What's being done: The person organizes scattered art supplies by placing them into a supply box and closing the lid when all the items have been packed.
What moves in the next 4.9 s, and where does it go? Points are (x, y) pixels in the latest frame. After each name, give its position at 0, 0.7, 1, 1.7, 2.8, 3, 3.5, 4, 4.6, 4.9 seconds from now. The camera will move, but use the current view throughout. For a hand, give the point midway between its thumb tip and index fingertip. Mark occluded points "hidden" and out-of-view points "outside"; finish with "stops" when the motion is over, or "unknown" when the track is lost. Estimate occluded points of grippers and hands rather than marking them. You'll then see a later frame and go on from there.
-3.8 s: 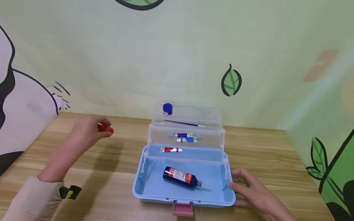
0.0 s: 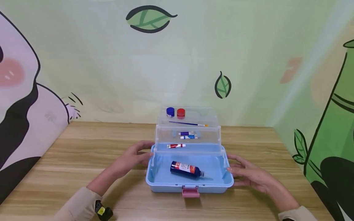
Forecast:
blue supply box with clear lid: (189, 157) (189, 157) (189, 157) (189, 157) (189, 156) (188, 156) (189, 157) (189, 158) (188, 164) (186, 159)
left hand: (155, 145) (155, 144) (155, 144) (154, 144) (153, 149) (152, 151) (153, 150) (152, 149) (152, 142) (151, 137)
right hand: (222, 158) (219, 151) (219, 151) (219, 151) (220, 153) (219, 155) (221, 157) (221, 157) (221, 156) (218, 152)

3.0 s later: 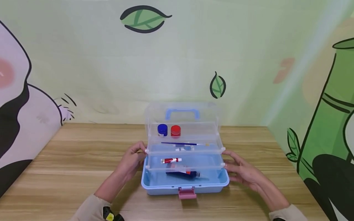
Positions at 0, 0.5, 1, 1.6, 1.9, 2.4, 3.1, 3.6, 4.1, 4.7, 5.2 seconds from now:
blue supply box with clear lid: (184, 157) (184, 157) (185, 158) (184, 165) (181, 160) stops
left hand: (147, 152) (149, 151) (148, 150) (147, 143) (146, 137) (177, 165) (183, 170) (184, 166) (185, 165) (185, 163) (180, 170)

